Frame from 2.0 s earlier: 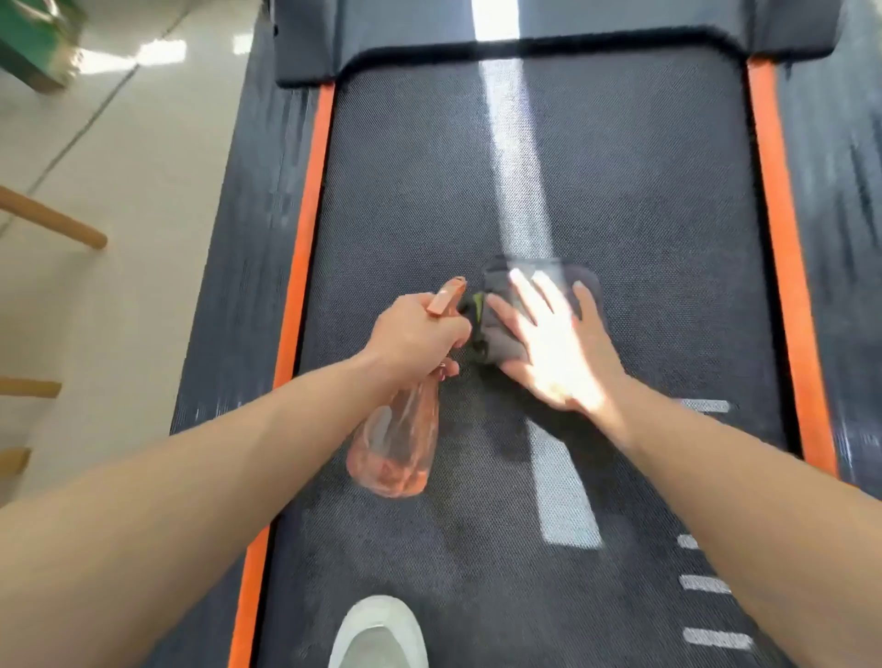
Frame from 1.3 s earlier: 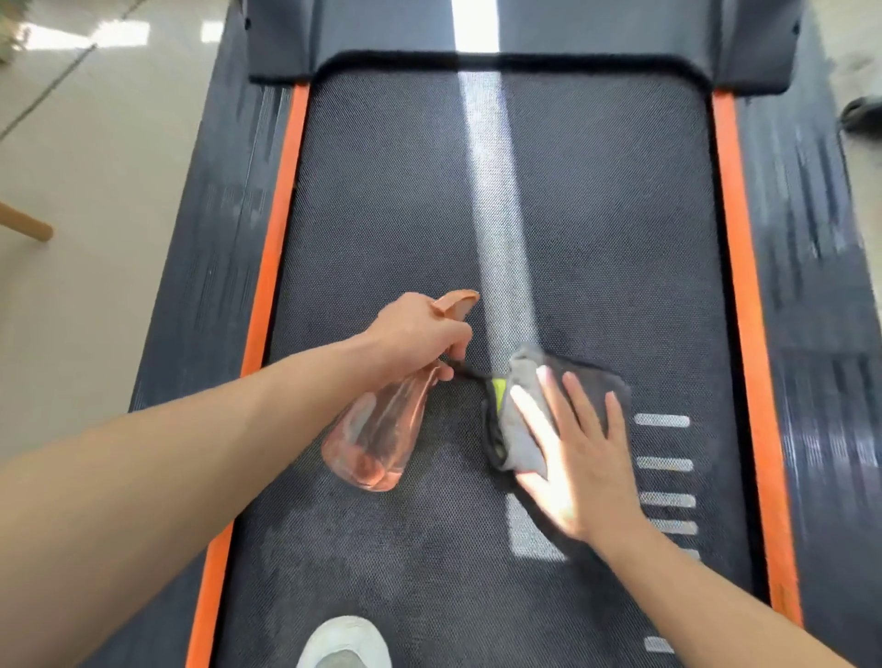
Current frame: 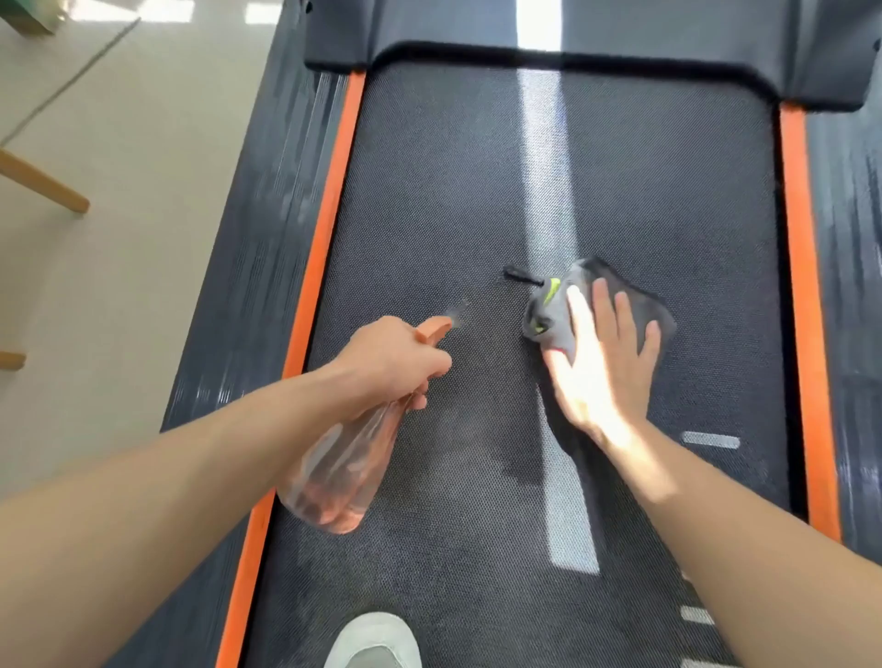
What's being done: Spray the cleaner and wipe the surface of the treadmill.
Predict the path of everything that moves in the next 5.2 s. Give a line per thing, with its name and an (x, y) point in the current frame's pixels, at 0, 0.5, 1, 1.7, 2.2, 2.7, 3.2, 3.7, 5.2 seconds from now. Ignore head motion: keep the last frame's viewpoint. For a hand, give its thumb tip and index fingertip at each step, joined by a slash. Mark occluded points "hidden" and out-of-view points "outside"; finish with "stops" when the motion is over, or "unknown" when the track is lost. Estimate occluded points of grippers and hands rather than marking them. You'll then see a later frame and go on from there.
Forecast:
orange translucent spray bottle: (358, 443) (270, 514) (255, 456) (240, 493) (210, 568) (221, 631) (209, 652) (214, 615) (258, 613)
gray and green cleaning cloth: (597, 314) (575, 242) (411, 390) (409, 297) (389, 366) (389, 293) (366, 452) (362, 478) (428, 472)
left hand: (437, 366)/(434, 371) (353, 417)/(346, 424) (302, 355)/(306, 360) (279, 379)/(288, 370) (257, 432)/(256, 402) (273, 499)/(270, 504) (279, 528)/(280, 501) (272, 496)/(263, 479) (310, 516)/(330, 466)
right hand: (552, 349)/(575, 298) (528, 264)/(554, 219) (421, 454)/(381, 391) (381, 348)/(380, 293) (363, 422)/(355, 361) (362, 331)/(358, 277) (340, 517)/(326, 442) (347, 561)/(331, 482) (422, 546)/(396, 460)

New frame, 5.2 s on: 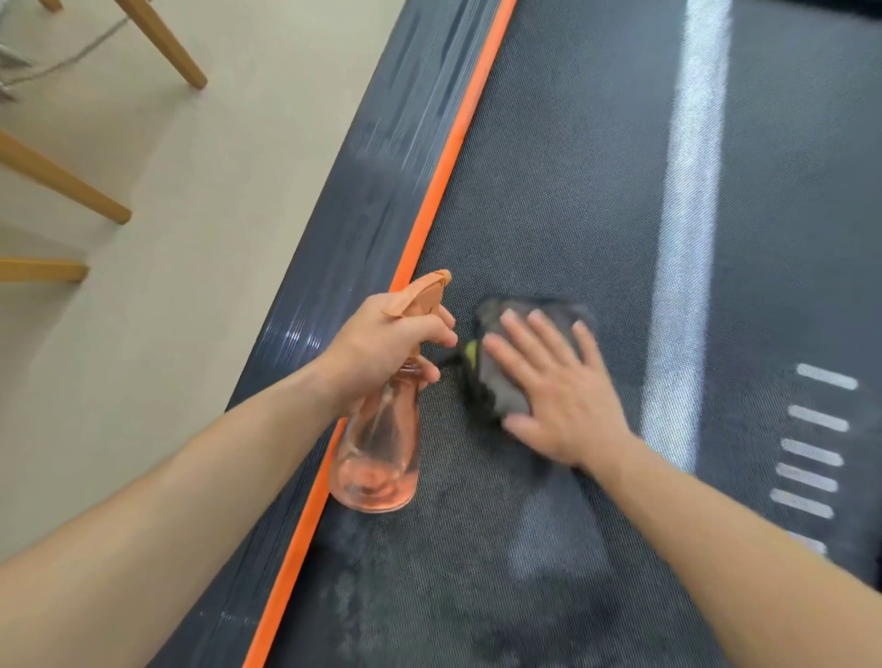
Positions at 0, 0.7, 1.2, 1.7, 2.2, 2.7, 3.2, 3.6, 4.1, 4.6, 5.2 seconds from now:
orange translucent spray bottle: (384, 417) (412, 438) (495, 475) (577, 463) (519, 530) (486, 649) (455, 613) (409, 603) (327, 643) (424, 532) (465, 521)
gray and green cleaning cloth: (528, 355) (595, 318) (704, 370) (781, 548) (794, 543) (793, 548) (788, 546) (675, 484) (596, 339) (625, 417) (631, 557)
left hand: (452, 335)/(458, 311) (485, 367)/(480, 359) (585, 423)/(580, 399) (676, 425)/(679, 421) (614, 487)/(621, 489) (590, 574)/(574, 564) (558, 536)/(545, 523) (497, 512)/(488, 511) (403, 517)/(401, 493) (501, 446)/(488, 440) (548, 446)/(540, 441)
right hand: (510, 422)/(497, 341) (544, 363)/(572, 301) (646, 394)/(695, 343) (703, 570)/(757, 511) (717, 565)/(778, 512) (714, 568)/(774, 513) (712, 560)/(775, 510) (614, 509)/(651, 449) (538, 381)/(562, 320) (571, 463)/(590, 396) (593, 630)/(585, 531)

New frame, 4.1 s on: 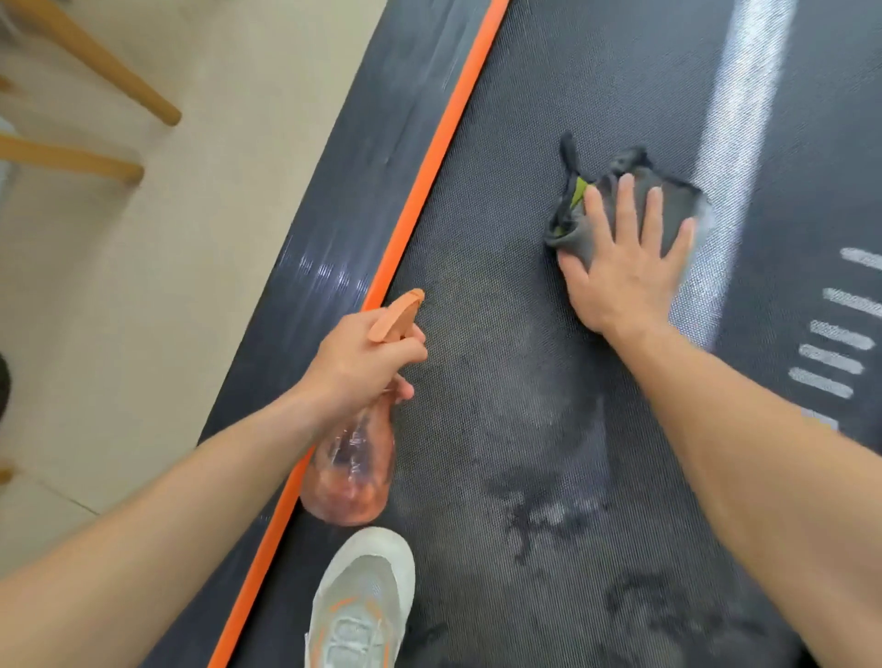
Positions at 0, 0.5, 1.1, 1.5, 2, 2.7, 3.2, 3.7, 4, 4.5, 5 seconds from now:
orange translucent spray bottle: (358, 441) (445, 369) (483, 361) (457, 390) (396, 406) (346, 492) (299, 546) (280, 493) (298, 461) (323, 425) (329, 423)
gray and green cleaning cloth: (626, 213) (646, 289) (637, 421) (687, 312) (603, 267) (602, 284) (592, 305) (469, 297) (452, 335) (445, 364) (439, 424)
left hand: (427, 348)/(426, 335) (521, 298)/(509, 297) (566, 302)/(559, 299) (550, 332)/(541, 323) (463, 336)/(462, 327) (418, 396)/(419, 403) (376, 441)/(374, 445) (344, 394)/(347, 383) (360, 369)/(360, 367) (378, 336)/(378, 318) (390, 330)/(391, 322)
right hand: (563, 256)/(593, 198) (588, 332)/(614, 271) (593, 479)/(595, 397) (620, 338)/(661, 278) (551, 307)/(571, 248) (549, 317)/(575, 259) (537, 327)/(567, 277) (425, 348)/(437, 284) (437, 402)/(416, 336) (438, 429)/(406, 364) (423, 496)/(392, 433)

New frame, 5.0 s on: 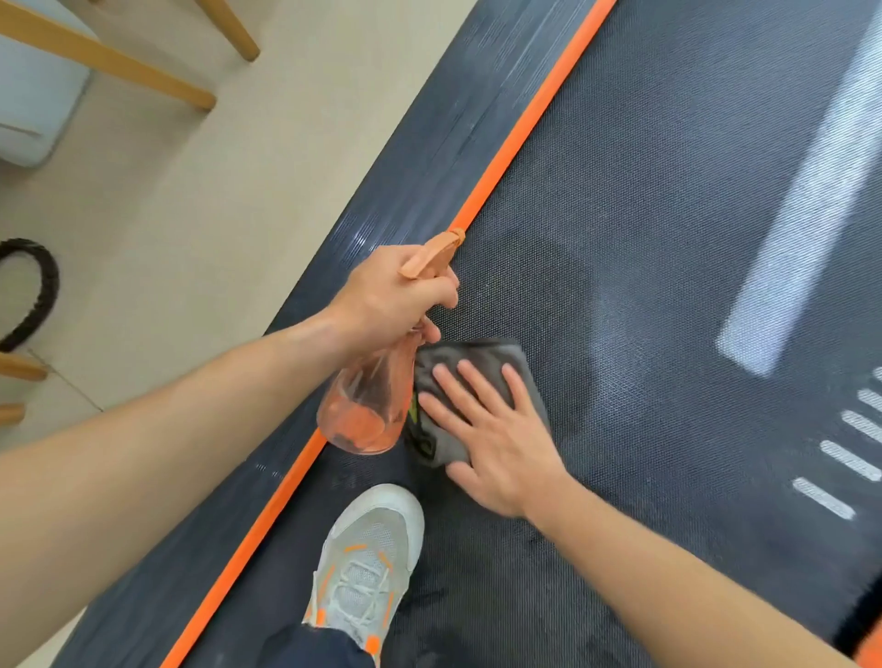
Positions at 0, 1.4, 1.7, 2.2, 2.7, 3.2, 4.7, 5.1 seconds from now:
orange translucent spray bottle: (379, 375) (379, 344) (422, 343) (491, 335) (664, 411) (740, 436) (696, 376) (657, 392)
gray and green cleaning cloth: (475, 399) (517, 280) (538, 266) (591, 388) (712, 533) (719, 543) (662, 460) (647, 436)
left hand: (455, 296)/(454, 289) (452, 270)/(452, 262) (487, 269)/(488, 267) (585, 281)/(579, 265) (801, 410)/(787, 386) (872, 448)/(867, 447) (825, 405)/(805, 402) (776, 404)/(767, 410)
right hand: (450, 465)/(427, 400) (465, 313)/(496, 248) (486, 299)/(510, 231) (558, 432)/(578, 359) (653, 538)/(731, 505) (658, 534)/(742, 513) (601, 471)/(671, 427) (572, 430)/(629, 389)

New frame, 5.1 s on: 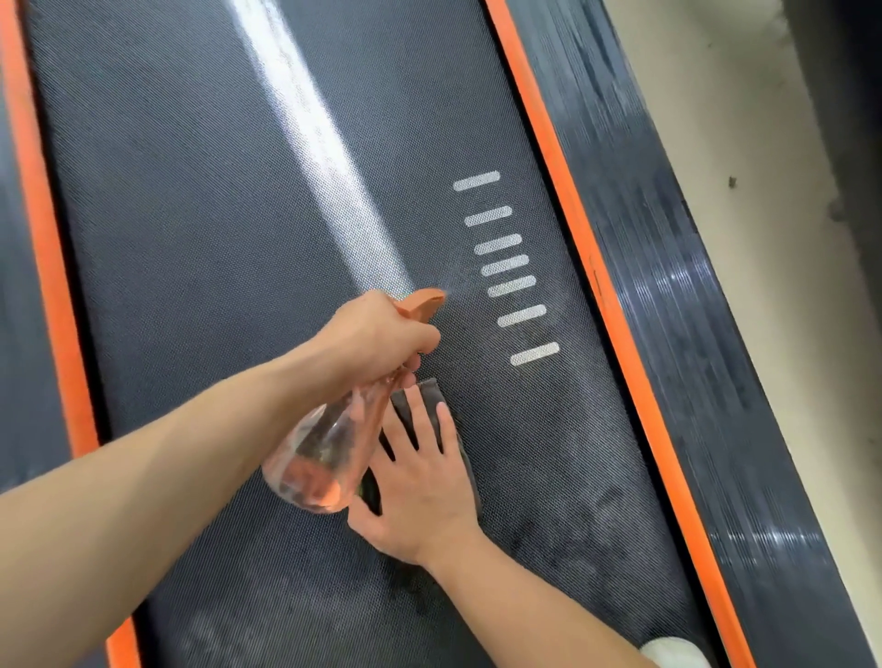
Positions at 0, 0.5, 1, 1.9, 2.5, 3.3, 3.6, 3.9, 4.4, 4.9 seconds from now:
orange translucent spray bottle: (342, 427) (329, 428) (326, 405) (320, 391) (343, 390) (364, 408) (369, 390) (415, 405) (407, 423) (361, 497)
gray and green cleaning cloth: (411, 434) (427, 416) (450, 394) (462, 245) (491, 273) (522, 310) (531, 402) (538, 463) (534, 427) (548, 512)
left hand: (423, 347)/(420, 359) (419, 358)/(415, 366) (419, 338)/(411, 335) (389, 312)/(387, 306) (416, 308)/(413, 304) (455, 338)/(447, 335) (468, 333)/(461, 324) (519, 366)/(501, 357) (496, 370)/(484, 360) (469, 430)/(458, 405)
right hand: (354, 496)/(365, 417) (387, 465)/(402, 387) (423, 440)/(438, 362) (441, 277)/(446, 212) (474, 312)/(477, 243) (491, 344)/(515, 274) (498, 442)/(531, 370) (509, 505)/(538, 425) (504, 467)/(531, 387) (514, 551)/(545, 471)

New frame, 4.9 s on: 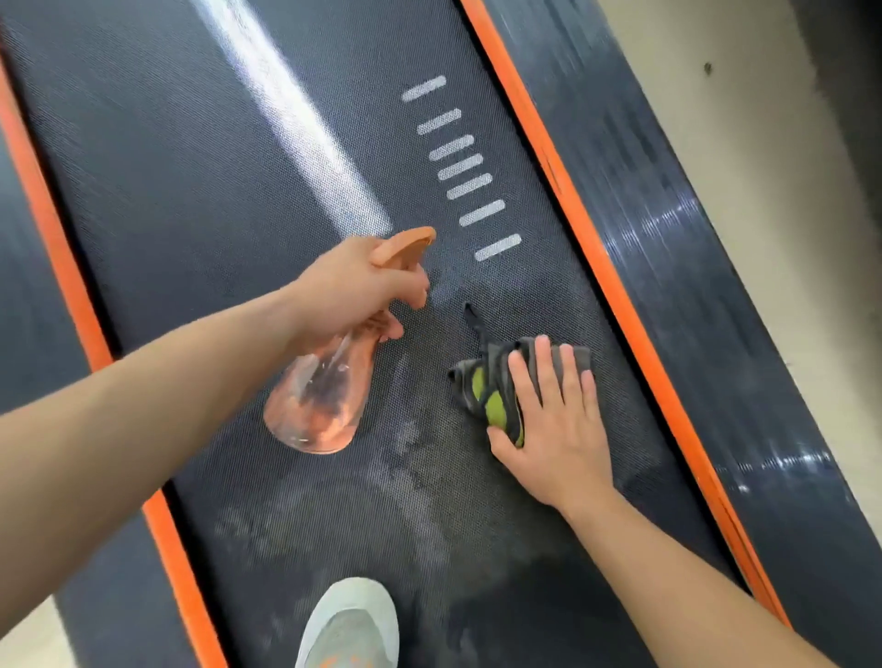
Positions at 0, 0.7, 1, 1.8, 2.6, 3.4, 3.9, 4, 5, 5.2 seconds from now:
orange translucent spray bottle: (335, 369) (383, 381) (409, 373) (433, 401) (440, 411) (453, 382) (447, 367) (458, 383) (426, 458) (484, 540)
gray and green cleaning cloth: (524, 390) (550, 448) (547, 468) (533, 481) (517, 470) (587, 426) (595, 480) (598, 486) (582, 460) (618, 522)
left hand: (424, 300)/(416, 286) (498, 361)/(489, 348) (515, 367)/(499, 363) (556, 408)/(538, 407) (578, 409)/(549, 389) (569, 375)/(551, 368) (558, 371)/(535, 361) (564, 392)/(552, 380) (515, 395)/(515, 390) (554, 461)/(548, 450)
right hand: (495, 426)/(519, 355) (511, 479)/(560, 428) (505, 493)/(555, 446) (485, 496)/(546, 454) (467, 492)/(505, 427) (532, 445)/(581, 387) (552, 507)/(596, 446) (558, 526)/(595, 460) (549, 506)/(571, 432) (585, 569)/(604, 493)

